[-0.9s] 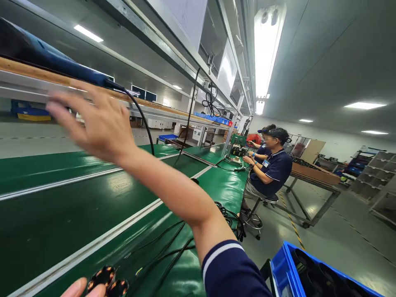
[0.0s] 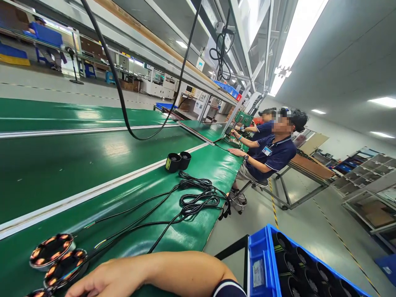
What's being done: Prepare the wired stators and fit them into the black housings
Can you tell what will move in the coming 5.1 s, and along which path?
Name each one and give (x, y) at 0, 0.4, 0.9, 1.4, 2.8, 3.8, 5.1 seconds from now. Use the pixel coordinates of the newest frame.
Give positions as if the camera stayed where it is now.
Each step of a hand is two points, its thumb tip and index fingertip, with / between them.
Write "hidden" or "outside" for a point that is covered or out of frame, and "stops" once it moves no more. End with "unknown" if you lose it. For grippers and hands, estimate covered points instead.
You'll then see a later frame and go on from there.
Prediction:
wired stator with copper coils: (53, 251) (53, 251) (53, 251) (53, 251) (53, 251) (56, 252) (38, 269)
wired stator with copper coils: (66, 269) (66, 269) (66, 269) (66, 269) (70, 269) outside outside
wired stator with copper coils: (37, 295) (37, 295) outside outside outside outside hidden

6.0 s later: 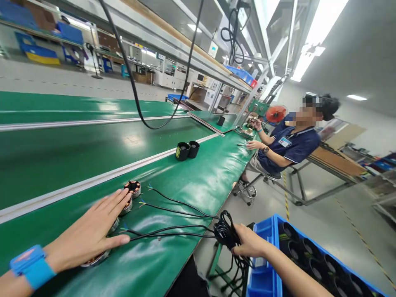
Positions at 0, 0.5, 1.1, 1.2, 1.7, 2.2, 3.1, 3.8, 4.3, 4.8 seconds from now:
wired stator with copper coils: (132, 189) (152, 185) (199, 170) (208, 165) (225, 146) stops
wired stator with copper coils: (126, 205) (141, 197) (193, 179) (202, 172) (220, 146) stops
wired stator with copper coils: (113, 223) (128, 210) (186, 169) (193, 165) (217, 148) stops
wired stator with copper coils: (94, 258) (112, 235) (180, 199) (191, 189) (214, 152) stops
bundle of black power cords: (228, 231) (205, 238) (224, 227) (227, 219) (238, 183) (238, 173) stops
black cylindrical housing with yellow label: hidden hidden hidden hidden hidden hidden (224, 141) (218, 161) (173, 158) (167, 165)
left hand: (126, 233)/(131, 197) (138, 221)/(148, 187) (199, 193)/(197, 171) (209, 185)/(206, 166) (230, 192)/(230, 175) (228, 218)/(228, 210) (230, 204)/(223, 205) (205, 181)/(206, 176) (158, 156)/(166, 154) (160, 188)/(162, 151)
right hand: (235, 253)/(230, 234) (202, 240)/(214, 221) (234, 214)/(233, 205) (240, 206)/(239, 199) (243, 179)/(243, 171) (209, 172)/(212, 164) (209, 160)/(216, 159) (214, 158)/(222, 160) (185, 157)/(171, 154) (180, 158)/(158, 165)

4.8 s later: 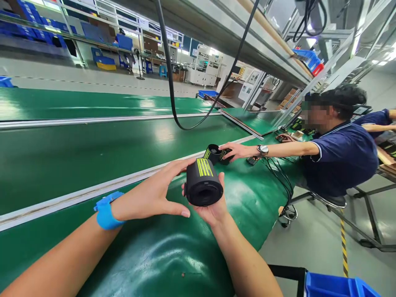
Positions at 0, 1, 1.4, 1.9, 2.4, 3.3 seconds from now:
black cylindrical housing with yellow label: (203, 181) (203, 184) (200, 181) (196, 193) (196, 192) (189, 185)
left hand: (192, 215)/(196, 159) (191, 196)/(195, 162) (191, 204)/(185, 144) (188, 209)/(204, 166) (195, 216)/(198, 206) (188, 198)/(192, 189)
right hand: (220, 173)/(189, 175) (222, 174)/(184, 178) (215, 172)/(186, 177) (213, 182)/(182, 186) (211, 181)/(181, 185) (197, 177)/(171, 185)

